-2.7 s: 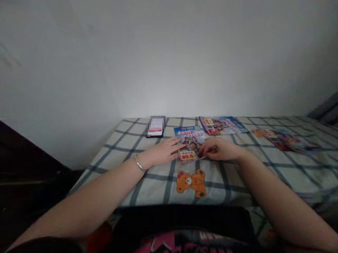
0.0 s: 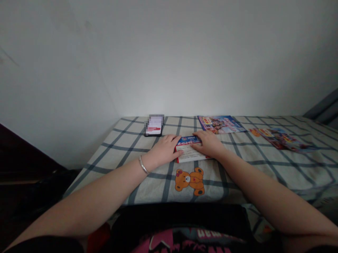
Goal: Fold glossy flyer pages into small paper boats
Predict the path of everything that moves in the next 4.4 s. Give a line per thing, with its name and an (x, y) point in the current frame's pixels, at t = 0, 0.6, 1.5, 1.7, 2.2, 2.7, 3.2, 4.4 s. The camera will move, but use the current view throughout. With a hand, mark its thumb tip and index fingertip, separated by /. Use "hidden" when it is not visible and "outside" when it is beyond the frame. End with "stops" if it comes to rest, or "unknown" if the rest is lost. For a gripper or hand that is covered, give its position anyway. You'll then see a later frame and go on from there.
left hand: (183, 151)/(182, 137) (181, 149)/(181, 138) (178, 149)/(180, 141) (178, 147)/(180, 140) (175, 144)/(177, 138) (174, 142)/(175, 138) (174, 141)/(173, 139) (172, 138)/(174, 138)
right hand: (191, 144)/(192, 136) (194, 148)/(191, 137) (195, 148)/(192, 141) (194, 146)/(193, 141) (200, 145)/(199, 140) (200, 143)/(201, 141) (201, 141)/(199, 140) (198, 140)/(197, 140)

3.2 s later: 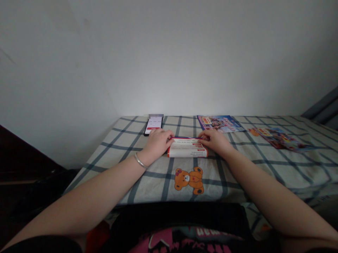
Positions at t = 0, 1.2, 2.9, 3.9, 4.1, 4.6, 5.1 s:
right hand: (200, 140)/(199, 139) (197, 139)/(196, 139) (192, 150)/(194, 141) (189, 159)/(193, 143) (192, 160)/(193, 142) (198, 159)/(194, 142) (198, 151)/(193, 147)

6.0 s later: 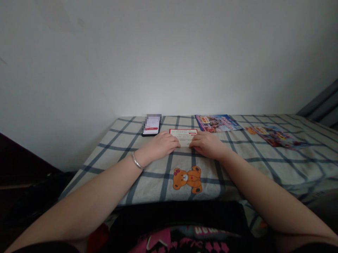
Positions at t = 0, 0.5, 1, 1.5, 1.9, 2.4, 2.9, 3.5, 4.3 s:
left hand: (176, 148)/(180, 148) (172, 149)/(172, 150) (169, 150)/(168, 150) (170, 148)/(169, 147) (176, 147)/(177, 145) (177, 144)/(176, 146) (179, 144)/(177, 145) (174, 139)/(174, 141) (173, 138)/(174, 139)
right hand: (194, 147)/(190, 149) (201, 147)/(199, 149) (204, 147)/(205, 149) (198, 148)/(195, 144) (196, 143)/(194, 143) (189, 140)/(188, 141) (190, 143)/(188, 144) (198, 138)/(196, 138) (199, 138)/(197, 138)

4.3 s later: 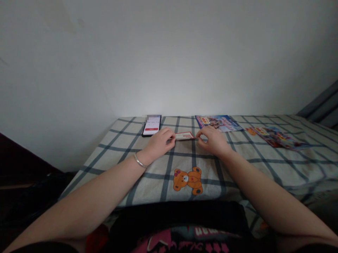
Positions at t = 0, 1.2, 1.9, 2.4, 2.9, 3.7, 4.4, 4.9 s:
colorful glossy flyer: (184, 136) (183, 136) (184, 137) (185, 136) (186, 139) (188, 146) stops
left hand: (173, 139)/(174, 140) (170, 139)/(171, 140) (172, 142)/(173, 141) (167, 139)/(168, 140) (176, 152)/(182, 148) (177, 149)/(180, 141) (177, 143)/(181, 141) (178, 142)/(182, 138)
right hand: (199, 138)/(197, 138) (197, 142)/(196, 143) (199, 141)/(197, 142) (204, 141)/(203, 141) (199, 147)/(196, 145) (198, 157)/(197, 156) (192, 144)/(192, 145) (190, 141)/(191, 143)

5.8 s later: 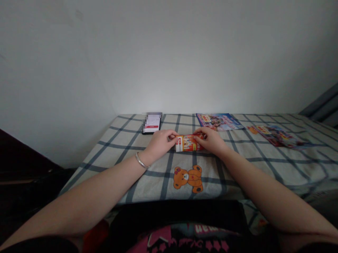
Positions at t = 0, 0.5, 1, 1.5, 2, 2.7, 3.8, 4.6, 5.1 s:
left hand: (177, 139)/(178, 138) (175, 137)/(176, 136) (175, 139)/(175, 140) (175, 141)/(175, 141) (176, 143)/(175, 144) (177, 148)/(174, 144) (173, 152)/(178, 147) (178, 149)/(175, 146) (177, 151)/(175, 147)
right hand: (194, 137)/(193, 136) (196, 137)/(194, 137) (195, 140)/(193, 140) (194, 141)/(193, 141) (193, 140)/(192, 143) (189, 148)/(188, 146) stops

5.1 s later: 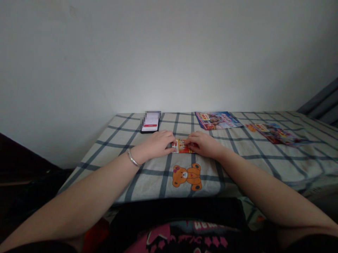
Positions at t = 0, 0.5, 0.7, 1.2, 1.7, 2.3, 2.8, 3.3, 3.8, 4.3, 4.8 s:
colorful glossy flyer: (183, 146) (183, 145) (183, 146) (183, 146) (183, 140) (185, 141) (186, 141) (187, 141) (187, 141) (186, 139) (186, 138)
left hand: (176, 149)/(174, 145) (178, 149)/(173, 144) (178, 150)/(173, 144) (177, 153)/(174, 145) (176, 144)/(179, 139) (174, 148)/(181, 150) (177, 149)/(180, 151) (175, 147)/(177, 151) (176, 146)/(177, 149) (175, 144)/(177, 134) (175, 144)/(181, 129)
right hand: (189, 146)/(185, 146) (188, 146)/(185, 146) (188, 147)/(185, 146) (184, 152)/(186, 144) (185, 147)/(183, 147) (190, 147)/(187, 149) (200, 148)/(197, 149) (201, 148)/(198, 151) (204, 148)/(200, 150) (195, 144)/(192, 132) (198, 139)/(191, 124)

